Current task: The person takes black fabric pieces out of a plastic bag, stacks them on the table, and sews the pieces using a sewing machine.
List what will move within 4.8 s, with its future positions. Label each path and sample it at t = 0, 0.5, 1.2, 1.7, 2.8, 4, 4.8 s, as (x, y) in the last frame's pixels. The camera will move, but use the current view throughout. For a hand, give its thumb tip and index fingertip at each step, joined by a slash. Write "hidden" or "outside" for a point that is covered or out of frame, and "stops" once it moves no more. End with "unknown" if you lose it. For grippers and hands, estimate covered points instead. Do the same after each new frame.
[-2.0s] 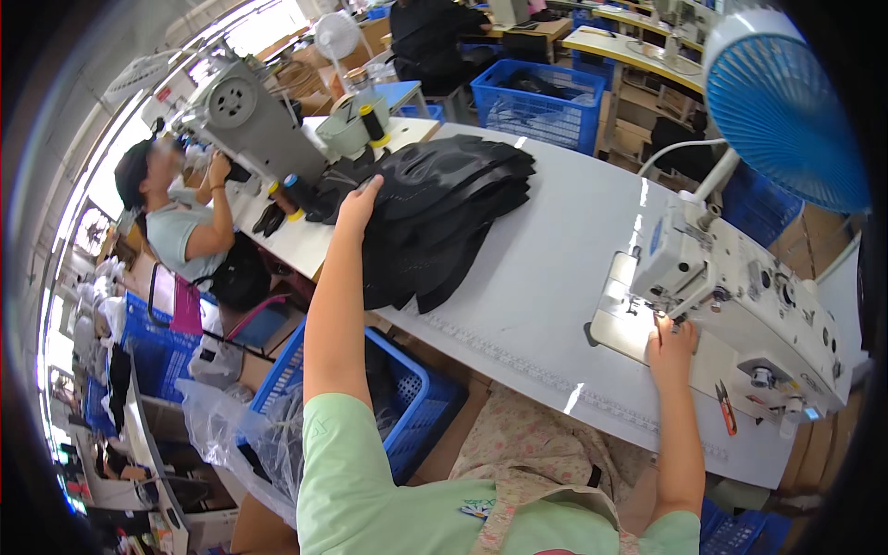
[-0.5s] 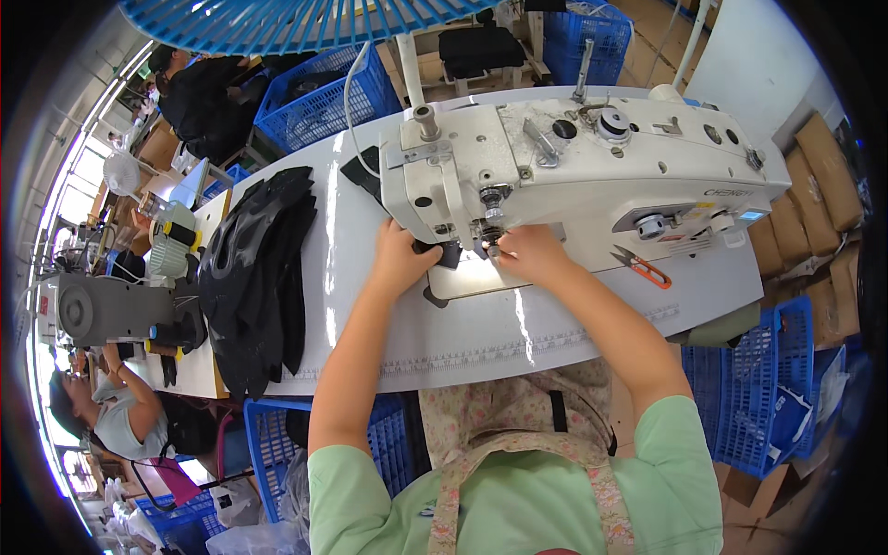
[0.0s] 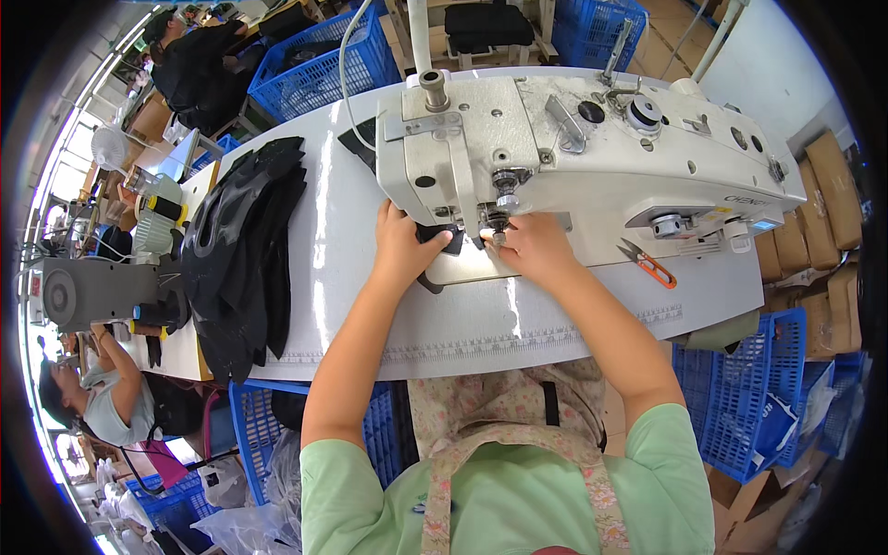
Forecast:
black U-shaped fabric piece: (433, 233) (439, 235) (439, 232) (366, 133) hidden (417, 90) (412, 234)
left hand: (445, 238)/(437, 213) (448, 235)/(440, 216) (450, 234)/(439, 214) (447, 229)/(441, 205) (439, 220)/(432, 199) (388, 152)/(370, 129) (421, 295)/(456, 275)
right hand: (501, 251)/(498, 244) (498, 248)/(502, 240) (498, 253)/(501, 247) (498, 249)/(498, 242) (494, 246)/(502, 243) (524, 158)/(521, 145) (535, 261)/(515, 247)

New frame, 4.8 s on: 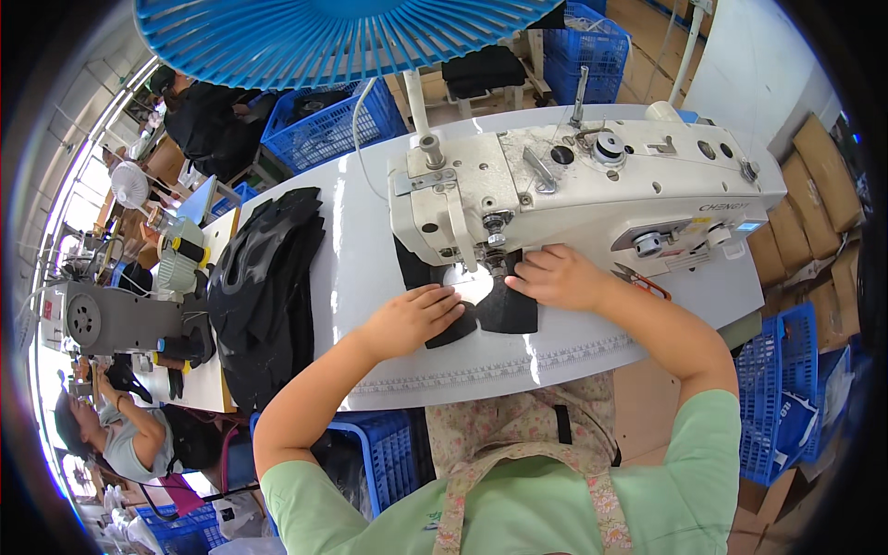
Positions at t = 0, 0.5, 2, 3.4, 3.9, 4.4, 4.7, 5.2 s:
black U-shaped fabric piece: (423, 273) (417, 267) (415, 266) (414, 263) (411, 262) (411, 261) (465, 115) (462, 113)
left hand: (434, 328)/(465, 309) (450, 313)/(455, 297) (450, 304)/(459, 284) (453, 303)/(467, 285) (453, 295)/(462, 282) (459, 284)/(454, 279) (450, 273)/(449, 273) (445, 274)/(445, 273)
right hand: (536, 291)/(516, 279) (514, 293)/(502, 279) (510, 290)/(504, 282) (506, 293)/(494, 284) (508, 291)/(501, 284) (510, 286)/(502, 279) stops

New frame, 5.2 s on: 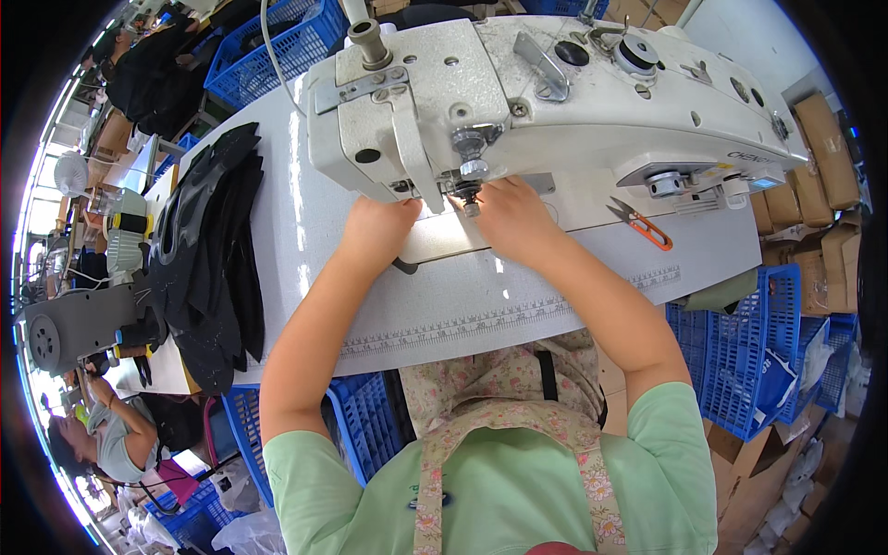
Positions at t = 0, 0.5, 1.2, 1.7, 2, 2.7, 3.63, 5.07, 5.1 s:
black U-shaped fabric piece: (423, 15) (422, 18) (424, 20) (303, 159) (324, 438) (289, 413) hidden hidden hidden
black U-shaped fabric piece: (190, 208) (190, 208) (190, 208) (190, 208) (190, 208) (190, 208) (193, 93) (402, 208) (403, 207)
left hand: (405, 209)/(406, 207) (414, 207)/(407, 201) (410, 201)/(407, 196) (378, 277)/(365, 253) (300, 414)/(285, 404) (200, 386)/(189, 383) (212, 163)/(204, 156) (416, 209)/(405, 187) (416, 208)/(404, 186)
right hand: (483, 217)/(470, 209) (486, 219)/(474, 210) (485, 216)/(491, 217) (502, 199)/(474, 181) (513, 196)/(474, 171) (518, 203)/(486, 178) (478, 209)/(464, 193) (489, 217)/(469, 205) (488, 217)/(468, 205)

